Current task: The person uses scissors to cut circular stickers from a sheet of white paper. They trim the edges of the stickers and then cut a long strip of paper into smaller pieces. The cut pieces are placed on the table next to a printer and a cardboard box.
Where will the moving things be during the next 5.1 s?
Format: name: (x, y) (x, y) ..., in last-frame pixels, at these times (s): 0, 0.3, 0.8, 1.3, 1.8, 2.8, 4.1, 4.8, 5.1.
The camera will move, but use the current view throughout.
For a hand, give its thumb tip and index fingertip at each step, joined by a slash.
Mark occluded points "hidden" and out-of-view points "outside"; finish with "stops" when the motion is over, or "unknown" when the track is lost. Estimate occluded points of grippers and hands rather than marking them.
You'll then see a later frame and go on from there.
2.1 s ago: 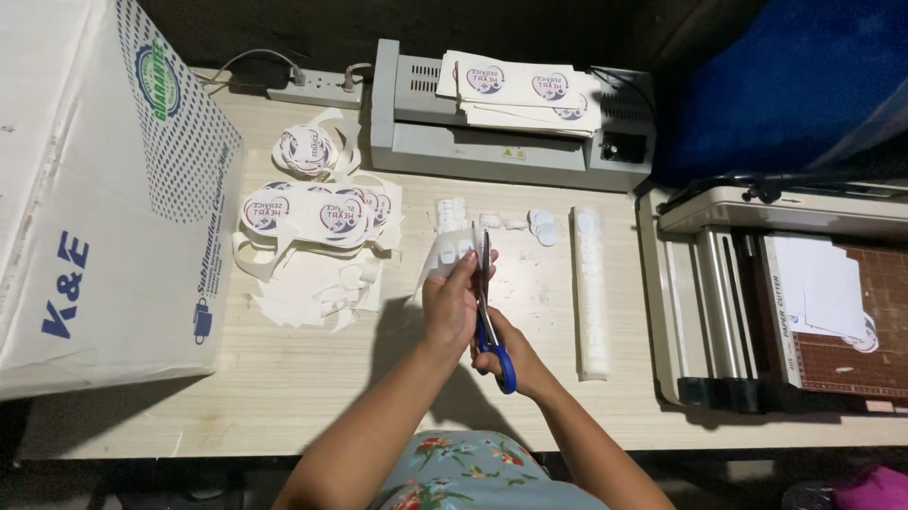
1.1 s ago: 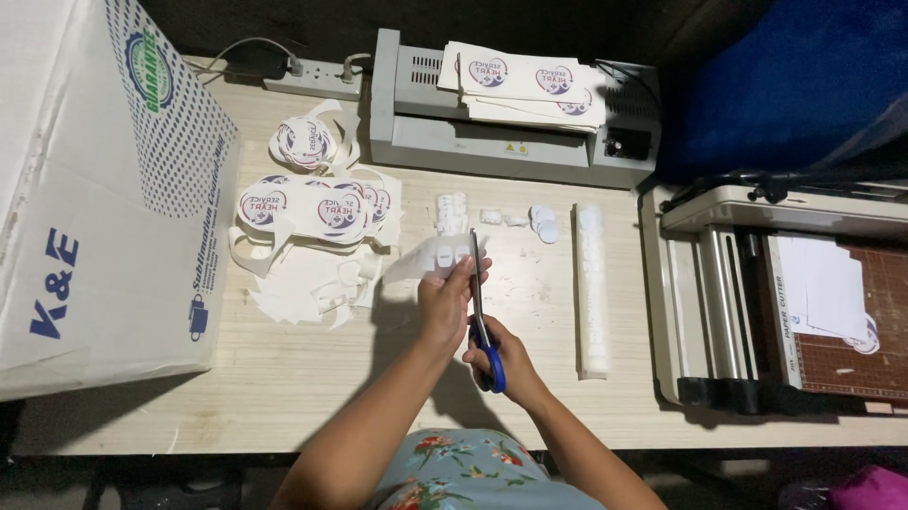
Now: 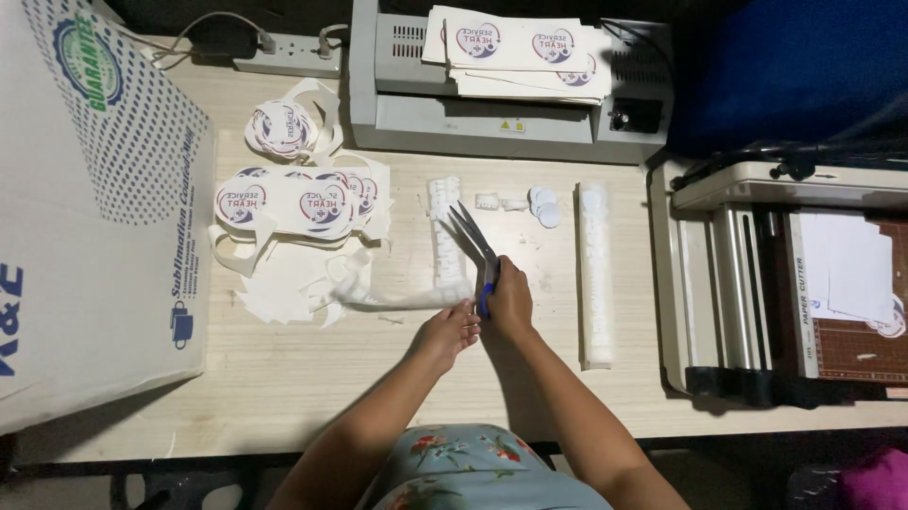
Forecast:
blue-handled scissors: (490, 261) (494, 258) (520, 250) (526, 272) (489, 303) (500, 316) (551, 204) (546, 215) (492, 259)
small translucent printed label: hidden hidden (491, 274) (475, 265) (459, 247) (461, 251) hidden hidden (484, 191)
left hand: (468, 304)/(474, 309) (475, 304)/(478, 302) (497, 289)/(495, 290) (481, 271)/(480, 267) (472, 250)/(470, 245) (476, 254)/(471, 249) (506, 195)/(507, 190) (517, 200)/(521, 176) (451, 297)/(442, 264)
right hand: (483, 284)/(498, 261) (495, 282)/(502, 256) (502, 280)/(504, 254) (493, 308)/(508, 265) (485, 377)/(470, 302) (490, 364)/(485, 323) (527, 216)/(543, 203) (523, 230)/(540, 216) (482, 284)/(499, 258)

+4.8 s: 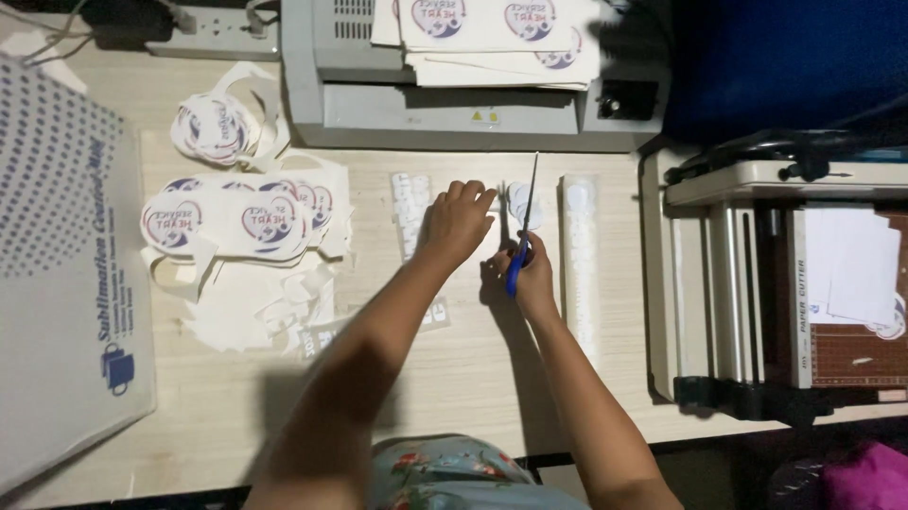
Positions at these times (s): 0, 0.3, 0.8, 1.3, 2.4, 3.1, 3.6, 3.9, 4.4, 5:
blue-handled scissors: (524, 235) (465, 287) (470, 290) (429, 286) (429, 385) (429, 372) (443, 357) (449, 350) (507, 290) (498, 268)
translucent strip lettered COMPLETER: (430, 312) (374, 333) (380, 344) (378, 356) (310, 381) (304, 380) (341, 347) (376, 326) (376, 331) (330, 393)
small translucent printed label: hidden hidden hidden hidden hidden hidden hidden hidden (482, 287) (461, 292)
left hand: (490, 220)/(494, 194) (420, 334)/(408, 299) (376, 349)/(379, 335) (380, 309)/(387, 301) (374, 314)/(387, 293) (375, 306)/(393, 286) (411, 297)/(425, 286) (423, 293)/(434, 288) (428, 310)/(437, 316) (448, 355)/(445, 350)
right hand: (498, 254)/(518, 234) (454, 316)/(472, 285) (441, 317)/(462, 288) (402, 336)/(412, 284) (424, 482)/(409, 365) (405, 438)/(412, 373) (420, 400)/(428, 360) (428, 384)/(435, 358) (482, 319)/(508, 285) (477, 290)/(492, 267)

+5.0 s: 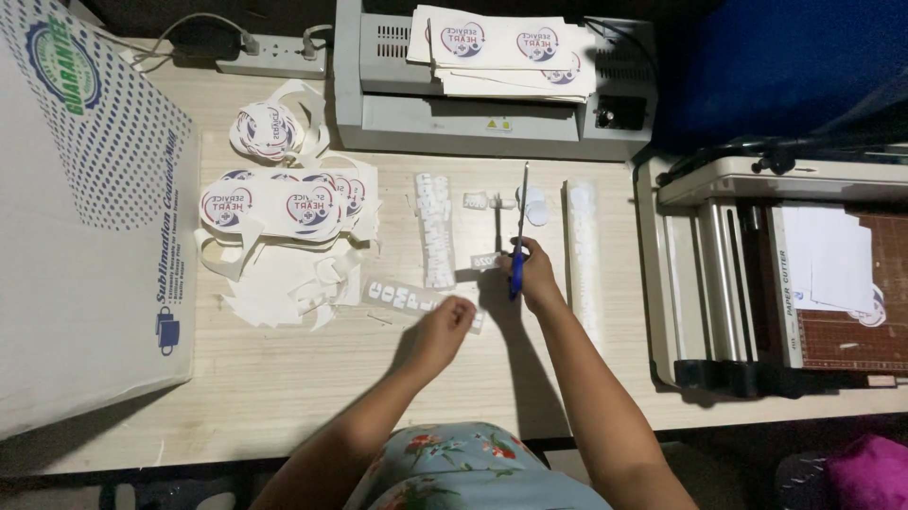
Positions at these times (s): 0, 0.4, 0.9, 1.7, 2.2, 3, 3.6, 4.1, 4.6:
blue-handled scissors: (519, 239) (496, 258) (513, 243) (462, 309) (465, 310) (472, 321) stops
small translucent printed label: (485, 261) (468, 286) (462, 272) (431, 245) (435, 245) (455, 243) stops
left hand: (474, 315)/(471, 314) (481, 292)/(481, 284) (472, 280)/(470, 282) (440, 247)/(445, 246) (442, 245)/(449, 244) (456, 251)/(462, 262) (460, 256)/(463, 265) stops
right hand: (500, 258)/(514, 240) (488, 282)/(481, 267) (482, 281)/(492, 246) (459, 384)/(446, 317) (439, 365)/(448, 320) (470, 397)/(452, 314) (464, 388)/(453, 321) (450, 374)/(455, 328) (451, 378)/(459, 334)

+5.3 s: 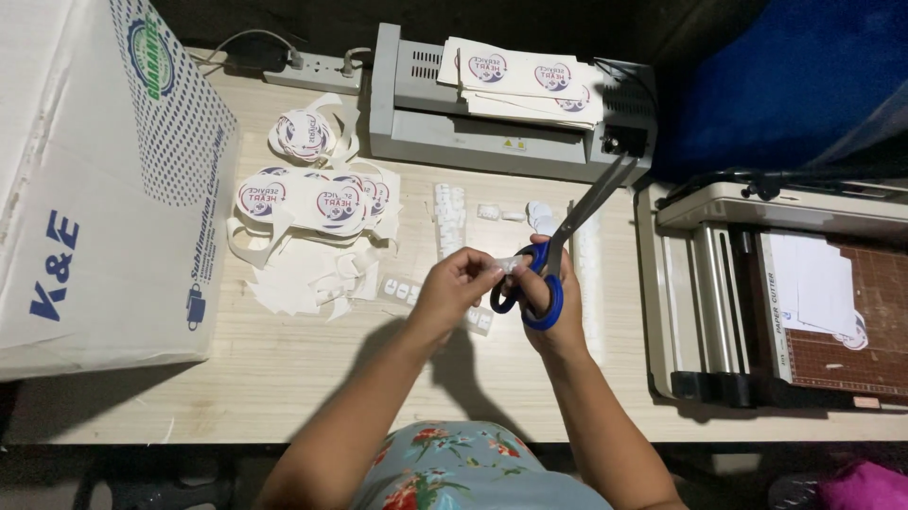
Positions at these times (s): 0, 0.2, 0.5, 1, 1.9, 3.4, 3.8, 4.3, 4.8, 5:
blue-handled scissors: (559, 241) (533, 259) (495, 306) (499, 299) (548, 264) (493, 309) (489, 312) (489, 303) (530, 233) (523, 212)
small translucent printed label: (505, 265) (485, 254) (479, 237) (477, 240) (501, 276) (483, 244) (482, 244) (479, 253) (492, 251) (494, 239)
left hand: (501, 278)/(498, 276) (490, 258)/(491, 253) (478, 238)/(472, 241) (480, 237)/(477, 239) (505, 289)/(504, 282) (477, 241)/(480, 242) (478, 241)/(479, 243) (475, 248)/(477, 249) (490, 260)/(491, 262) (496, 236)/(493, 231)
right hand: (518, 271)/(529, 239) (505, 288)/(512, 257) (496, 367)/(475, 308) (495, 348)/(478, 307) (507, 294)/(531, 255) (480, 353)/(473, 318) (472, 354)/(472, 324) (477, 333)/(475, 314) (505, 253)/(517, 234) (510, 233)/(514, 213)

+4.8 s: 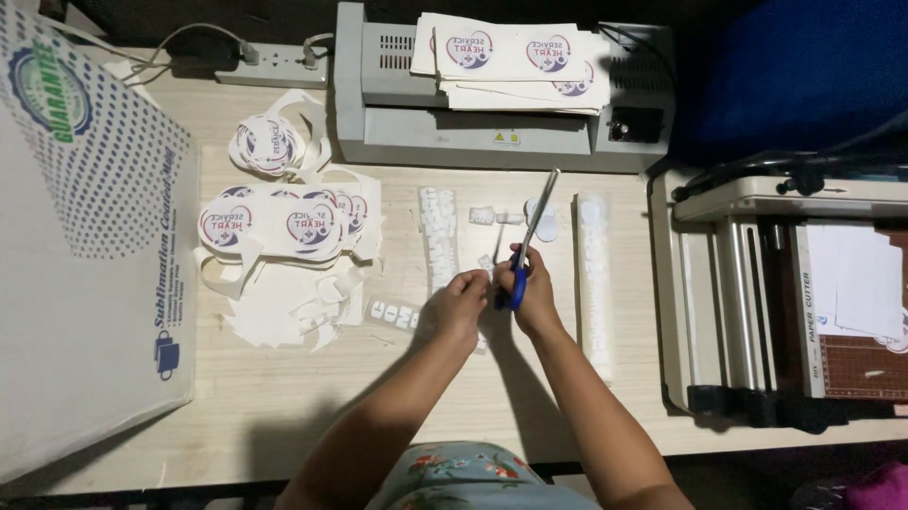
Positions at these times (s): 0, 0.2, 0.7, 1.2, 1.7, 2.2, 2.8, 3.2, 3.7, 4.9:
blue-handled scissors: (525, 246) (518, 221) (532, 206) (536, 212) (483, 282) (484, 295) (515, 253) (503, 289) (472, 345) (482, 341)
translucent strip lettered COMPLETER: (413, 319) (413, 319) (413, 319) (413, 319) (413, 319) (430, 319) (460, 249) (435, 223) (439, 232) (457, 220)
small translucent printed label: (485, 264) (488, 249) (480, 200) (491, 203) (491, 203) (491, 203) hidden hidden hidden hidden
left hand: (484, 275)/(485, 275) (489, 248)/(486, 240) (483, 199)/(475, 198) (571, 287)/(563, 277) (536, 427)/(544, 422) (475, 394)/(446, 407) (464, 254)/(468, 244) (435, 237)/(405, 186) (452, 243)/(454, 216) (476, 271)/(473, 202)
right hand: (498, 271)/(512, 246) (503, 248)/(508, 221) (508, 228)/(524, 208) (512, 236)/(526, 215) (491, 310)/(493, 279) (478, 328)/(480, 293) (488, 294)/(495, 255) (477, 338)/(484, 287) (478, 419)/(448, 342) (468, 389)/(464, 344)

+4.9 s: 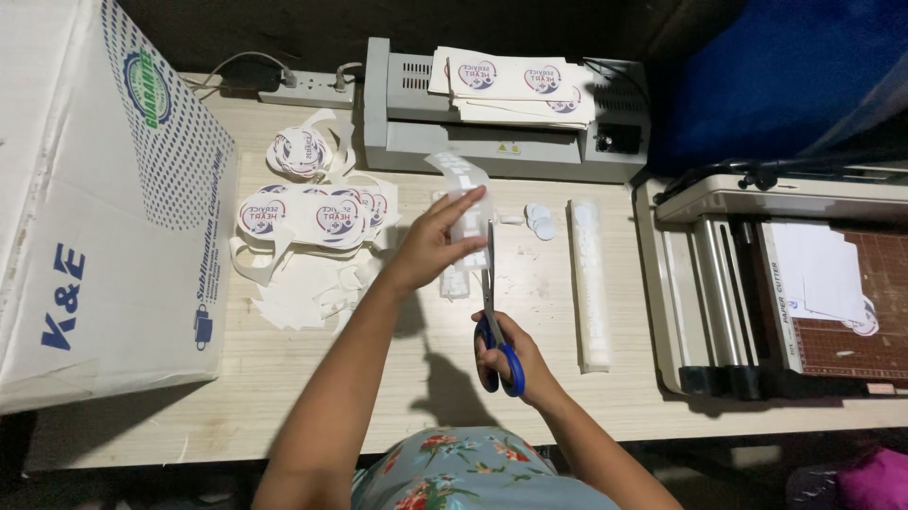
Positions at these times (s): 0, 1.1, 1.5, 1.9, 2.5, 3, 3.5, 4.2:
blue-handled scissors: (491, 312) (497, 303) (494, 302) (494, 297) (498, 290) (500, 284) (506, 274) (497, 287)
translucent strip lettered COMPLETER: (470, 203) (491, 200) (483, 211) (480, 213) (482, 223) (485, 236) (488, 250) (478, 279)
left hand: (486, 245)/(484, 187) (493, 270)/(487, 210) (489, 277)/(484, 219) (486, 278)/(480, 220) (487, 289)/(482, 231) (488, 296)/(485, 240) (488, 312)/(490, 258) (479, 335)/(481, 285)
right hand: (480, 351)/(474, 320) (482, 338)/(478, 315) (482, 334)/(476, 312) (481, 328)/(474, 308) (482, 323)/(476, 302) (489, 315)/(480, 293) (497, 301)/(486, 286) (487, 308)/(479, 295)

